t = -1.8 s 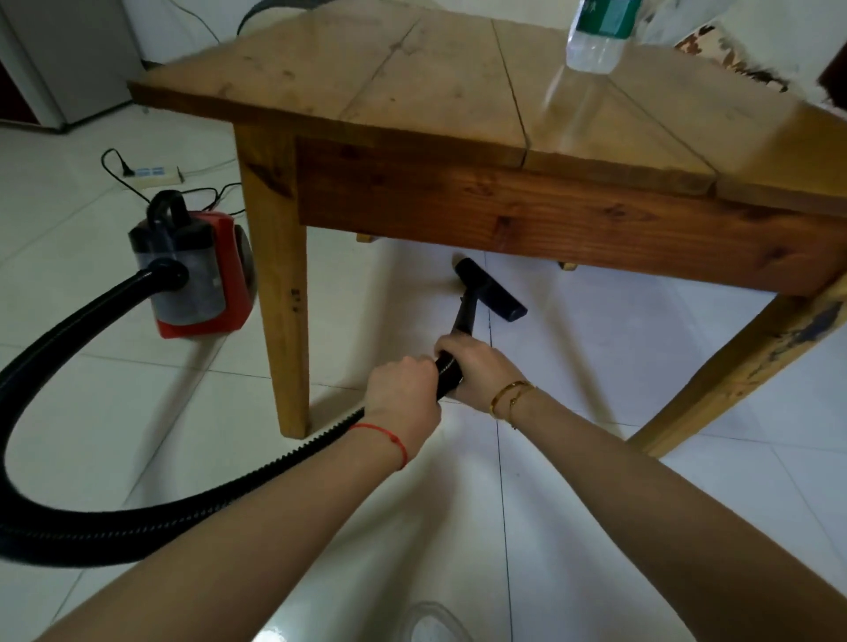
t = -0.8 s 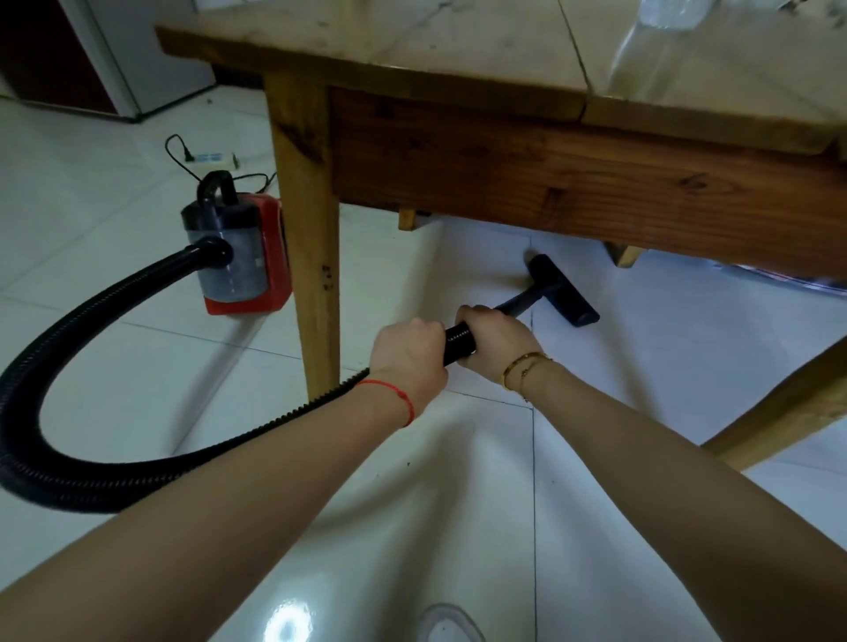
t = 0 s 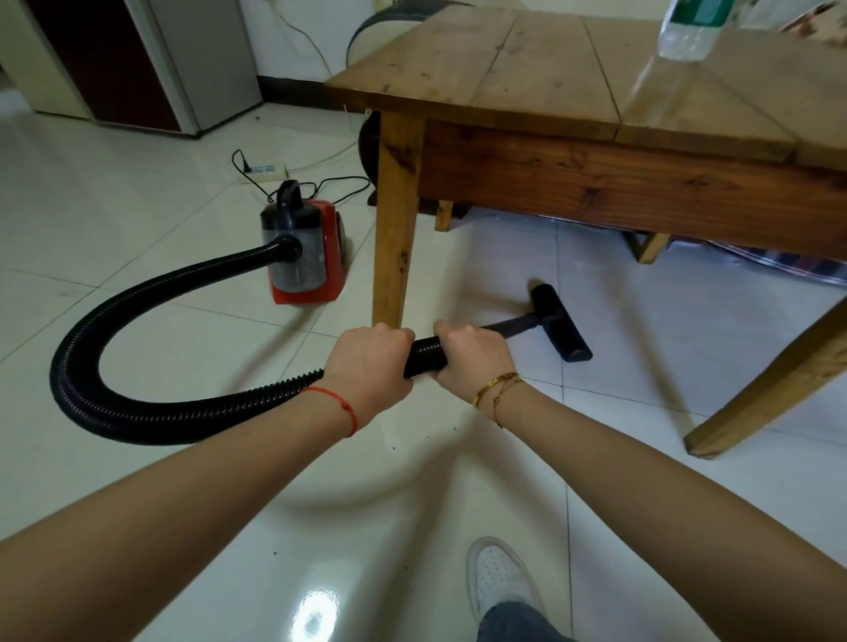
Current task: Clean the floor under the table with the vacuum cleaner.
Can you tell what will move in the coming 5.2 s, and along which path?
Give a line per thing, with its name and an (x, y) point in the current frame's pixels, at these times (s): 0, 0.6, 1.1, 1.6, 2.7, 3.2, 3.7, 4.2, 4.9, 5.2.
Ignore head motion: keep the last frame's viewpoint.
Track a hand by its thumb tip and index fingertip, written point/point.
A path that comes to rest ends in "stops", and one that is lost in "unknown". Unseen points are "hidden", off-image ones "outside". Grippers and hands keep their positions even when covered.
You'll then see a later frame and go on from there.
black vacuum hose with wand and floor nozzle: (425, 355) (558, 314) (546, 320) (435, 352) (580, 372) (447, 377) (364, 399) (463, 324) (518, 271) (533, 293)
left hand: (408, 360)/(404, 349) (534, 316)/(536, 305) (523, 323)/(524, 310) (417, 358)/(415, 343) (551, 370)/(554, 356) (421, 386)/(423, 373) (334, 416)/(333, 402) (447, 338)/(444, 328) (498, 279)/(498, 268) (508, 298)/(511, 286)
right hand: (436, 357)/(441, 342) (555, 320)/(562, 309) (544, 329)/(553, 315) (447, 355)/(456, 340) (575, 377)/(588, 362) (446, 381)/(458, 368) (365, 404)/(370, 384) (463, 338)/(458, 322) (510, 277)/(512, 268) (527, 297)/(530, 289)

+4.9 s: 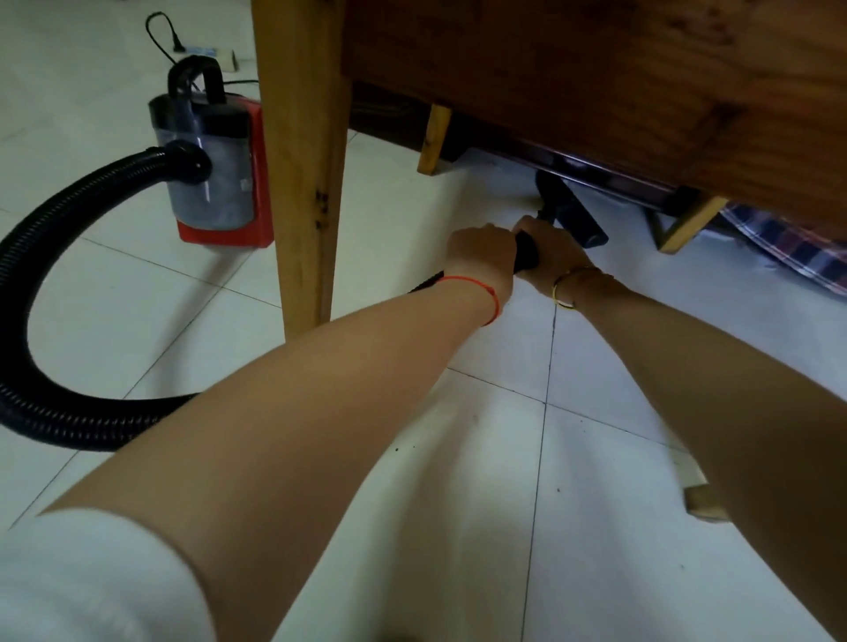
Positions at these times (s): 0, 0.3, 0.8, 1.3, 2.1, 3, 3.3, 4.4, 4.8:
black vacuum hose with wand and floor nozzle: (524, 250) (542, 288) (376, 357) (253, 436) (635, 400) (295, 439) (57, 505) (648, 420) (571, 368)
left hand: (493, 259)/(495, 241) (504, 292)/(512, 273) (337, 383)/(336, 352) (190, 485)/(182, 435) (599, 403)/(604, 374) (237, 474)/(229, 437) outside (600, 418)/(603, 382) (507, 339)/(498, 294)
right hand: (510, 255)/(516, 243) (531, 291)/(537, 278) (384, 364)/(382, 335) (286, 435)/(269, 399) (613, 403)/(627, 382) (319, 440)/(320, 404) (107, 489)/(143, 440) (628, 428)/(636, 397) (543, 410)/(553, 343)

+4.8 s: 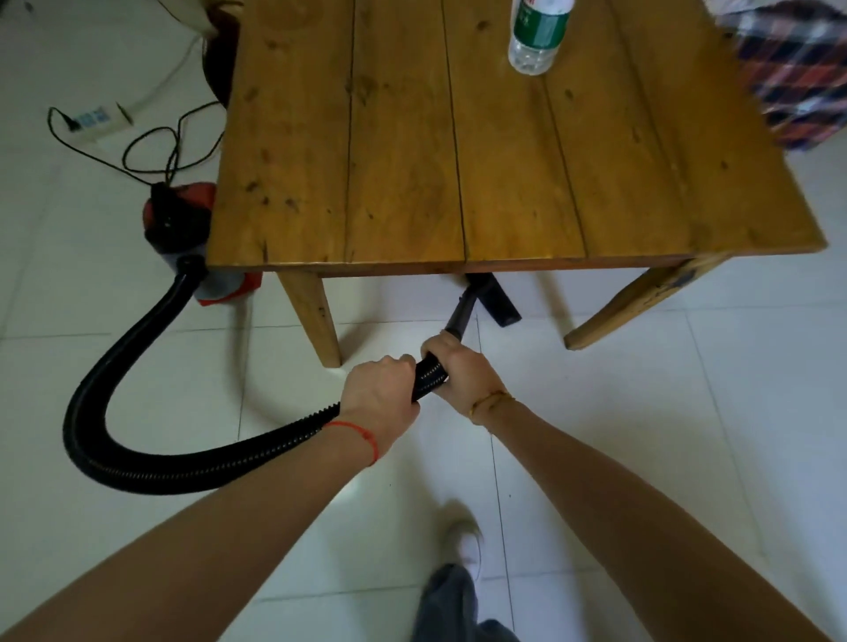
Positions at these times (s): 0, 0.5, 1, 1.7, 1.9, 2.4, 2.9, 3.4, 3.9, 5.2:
black vacuum hose with wand and floor nozzle: (427, 375) (286, 420) (219, 434) (473, 383) (480, 388) (266, 437) (41, 480) (232, 442) (477, 423) outside
left hand: (406, 385)/(403, 370) (248, 436)/(249, 417) (165, 444)/(177, 423) (447, 384)/(448, 365) (454, 388)/(456, 369) (218, 445)/(232, 420) outside (179, 437)/(201, 421) (452, 412)/(458, 401) outside
right hand: (429, 380)/(426, 362) (298, 429)/(294, 404) (224, 449)/(242, 415) (462, 396)/(470, 373) (467, 401)/(476, 376) (266, 452)/(283, 422) (49, 496)/(85, 456) (228, 451)/(254, 428) (458, 429)/(474, 407) outside

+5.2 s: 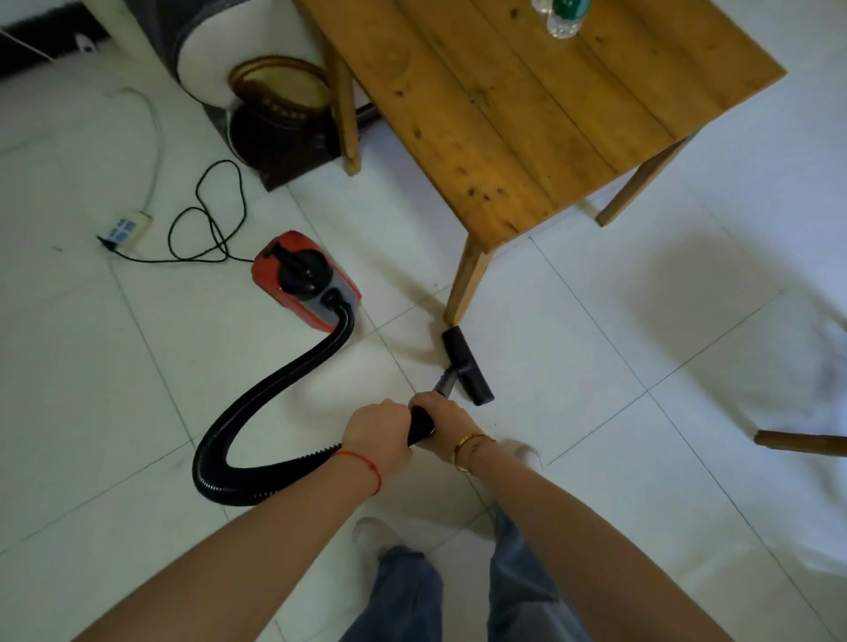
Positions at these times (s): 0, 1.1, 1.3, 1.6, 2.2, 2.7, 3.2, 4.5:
black vacuum hose with wand and floor nozzle: (420, 424) (351, 295) (374, 268) (378, 267) (333, 292) (380, 261) (347, 219) (243, 153)
left hand: (403, 432)/(400, 416) (338, 302)/(332, 291) (361, 270)/(353, 261) (368, 270)/(360, 264) (315, 296)/(311, 287) (363, 257)/(359, 253) (339, 219)/(329, 213) (231, 152)/(225, 154)
right hand: (411, 435)/(410, 417) (350, 304)/(348, 294) (371, 282)/(369, 270) (376, 284)/(371, 270) (331, 303)/(329, 292) (383, 278)/(378, 263) (349, 237)/(342, 225) (247, 166)/(243, 165)

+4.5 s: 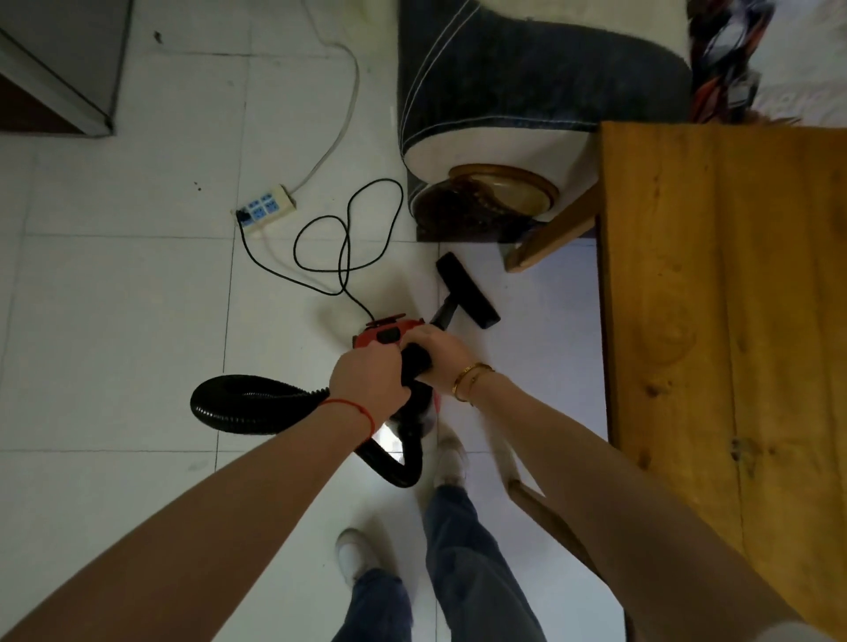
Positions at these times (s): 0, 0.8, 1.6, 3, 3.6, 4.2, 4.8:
black vacuum hose with wand and floor nozzle: (414, 360) (413, 351) (441, 415) (376, 509) (362, 574) outside outside
left hand: (402, 374)/(394, 364) (396, 364)/(393, 349) (421, 421)/(416, 414) (351, 512)/(368, 488) (340, 571)/(357, 555) outside outside
right hand: (410, 366)/(405, 358) (408, 360)/(405, 345) (433, 421)/(433, 403) (359, 507)/(378, 482) (344, 563)/(369, 543) outside/(357, 630) outside

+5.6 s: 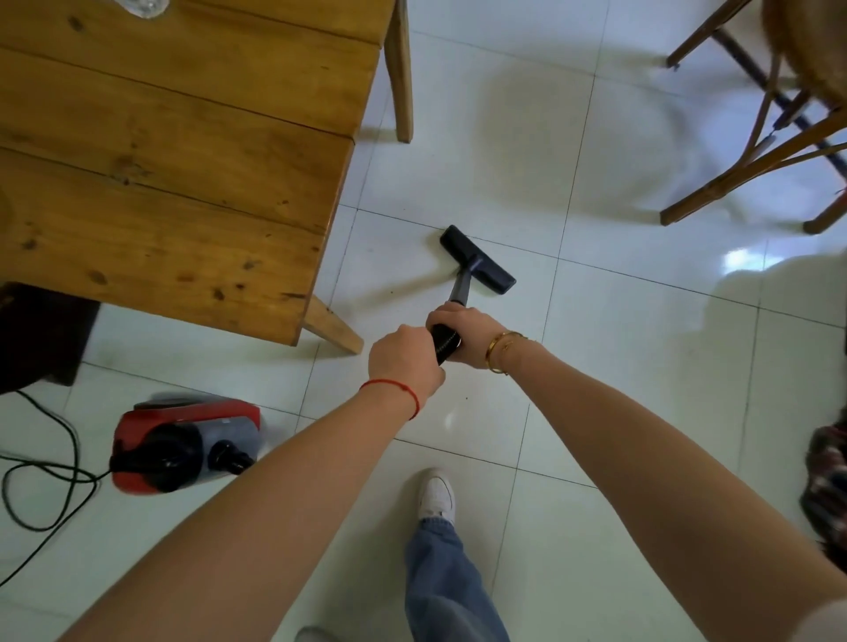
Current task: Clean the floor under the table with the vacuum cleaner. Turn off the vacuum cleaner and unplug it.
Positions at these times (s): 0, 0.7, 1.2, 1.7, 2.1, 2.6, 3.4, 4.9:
black vacuum hose with wand and floor nozzle: (443, 340) (295, 558) (297, 593) (396, 432) (433, 277) (435, 245) (310, 493) (15, 527)
left hand: (430, 363)/(420, 348) (265, 603)/(262, 576) (265, 640)/(263, 606) (387, 464)/(375, 446) (431, 293)/(421, 289) (435, 260)/(422, 256) (271, 523)/(275, 502) outside
right hand: (442, 353)/(431, 336) (297, 565)/(286, 542) (300, 596)/(288, 571) (395, 439)/(383, 426) (435, 282)/(425, 280) (436, 255)/(426, 250) (308, 507)/(305, 482) (104, 555)/(106, 529)

